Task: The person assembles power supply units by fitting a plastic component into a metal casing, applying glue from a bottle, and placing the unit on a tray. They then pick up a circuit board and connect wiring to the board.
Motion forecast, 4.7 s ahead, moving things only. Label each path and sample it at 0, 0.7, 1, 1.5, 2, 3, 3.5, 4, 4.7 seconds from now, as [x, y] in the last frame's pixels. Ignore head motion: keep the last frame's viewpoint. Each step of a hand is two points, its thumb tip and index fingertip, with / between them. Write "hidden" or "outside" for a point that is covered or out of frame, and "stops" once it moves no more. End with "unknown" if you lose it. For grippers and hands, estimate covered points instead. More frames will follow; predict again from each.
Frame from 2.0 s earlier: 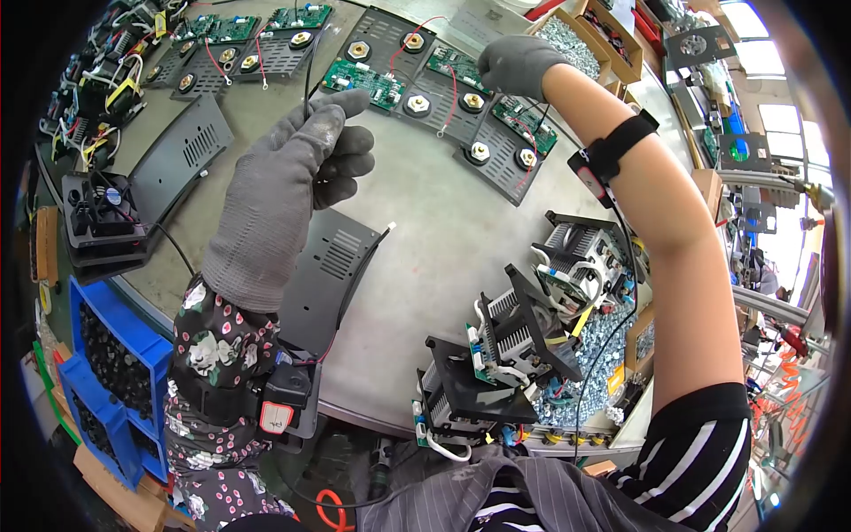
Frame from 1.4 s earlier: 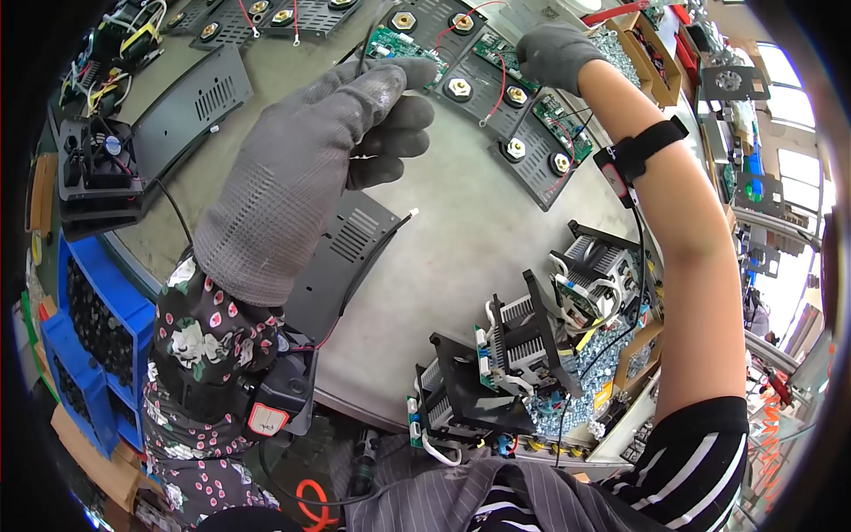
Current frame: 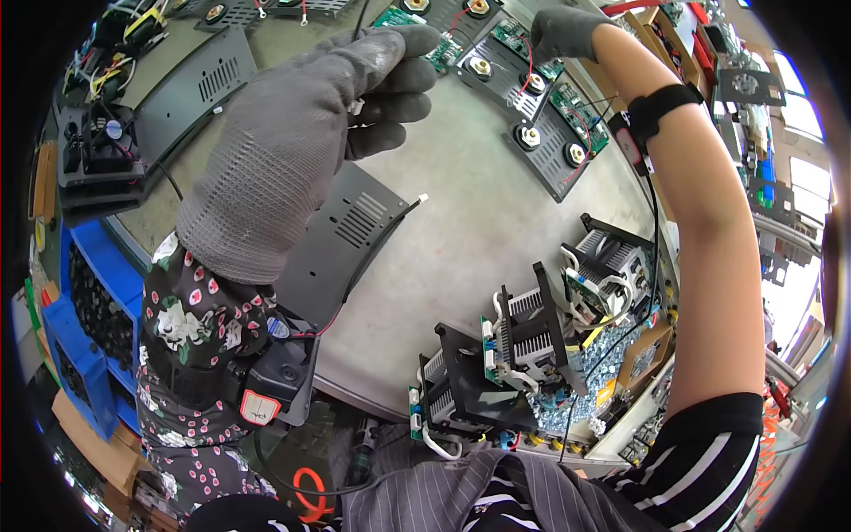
black vented panel with green circuit board: [436, 23] [436, 23] [436, 23] [436, 23] [436, 23] outside [418, 88] stops
black vented panel with green circuit board: [508, 69] [521, 100] [527, 112] stops
black cable with white connectors: [362, 19] [368, 6] [346, 36] [344, 34] [686, 67] [686, 114] [620, 94] [492, 59] [441, 95]
black cable with white connectors: [541, 40] [564, 75] [574, 74] [591, 74] [609, 74] [609, 74] hidden hidden hidden
black cable with white connectors: [362, 19] [368, 6] [346, 36] [344, 35] [352, 44] outside outside [254, 57] [322, 70]
left hand: [372, 41]/[416, 49] [374, 36]/[418, 45] [388, 38]/[453, 68] [380, 52]/[456, 70] [398, 74]/[386, 95] outside [455, 7]/[452, 6] [279, 34]/[286, 31] [418, 123]/[410, 130]
right hand: [546, 56]/[546, 51] [573, 85]/[572, 83] [561, 101]/[559, 87] [430, 136]/[395, 112] [714, 19]/outside [704, 75]/[678, 37] [580, 69]/[556, 55] [479, 62]/[476, 56] [436, 94]/[431, 86]

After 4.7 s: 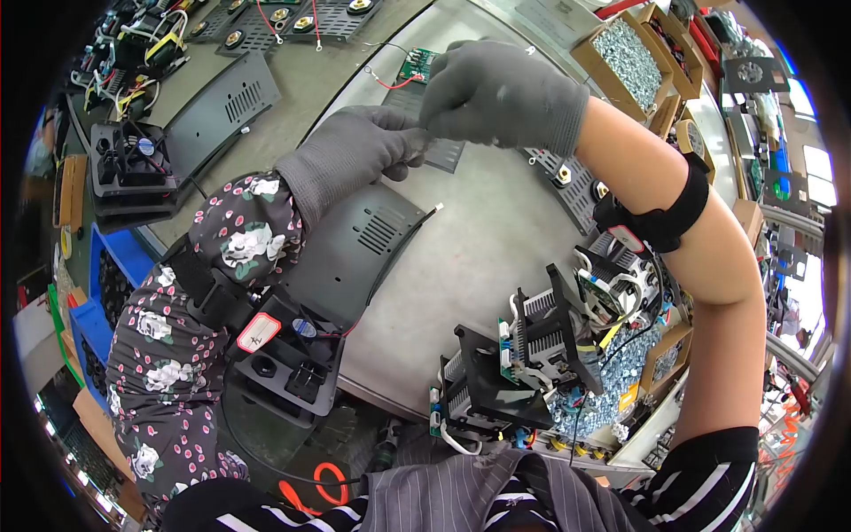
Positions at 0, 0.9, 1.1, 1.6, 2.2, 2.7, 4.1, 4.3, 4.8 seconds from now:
black vented panel with green circuit board: [423, 100] [429, 110] [427, 113] [428, 112] [430, 112] [444, 84] [513, 105] stops
black cable with white connectors: [445, 113] [459, 71] [455, 77] [445, 75] [460, 71] hidden hidden hidden hidden
black cable with white connectors: [339, 96] [346, 88] [346, 90] [341, 89] [341, 87] [369, 63] hidden hidden [567, 472]
left hand: [427, 140]/[422, 146] [389, 133]/[379, 128] [385, 132]/[381, 128] [379, 130]/[377, 131] [380, 127]/[379, 126] [360, 96]/[364, 90] [665, 489]/[669, 472] [621, 477]/[625, 457] [569, 470]/[575, 453]
right hand: [441, 113]/[437, 105] [469, 74]/[475, 75] [469, 77]/[475, 76] [465, 74]/[473, 73] [465, 80]/[471, 76] [498, 60]/[505, 58] [541, 396]/[542, 383] [547, 395]/[544, 388] [556, 403]/[545, 392]

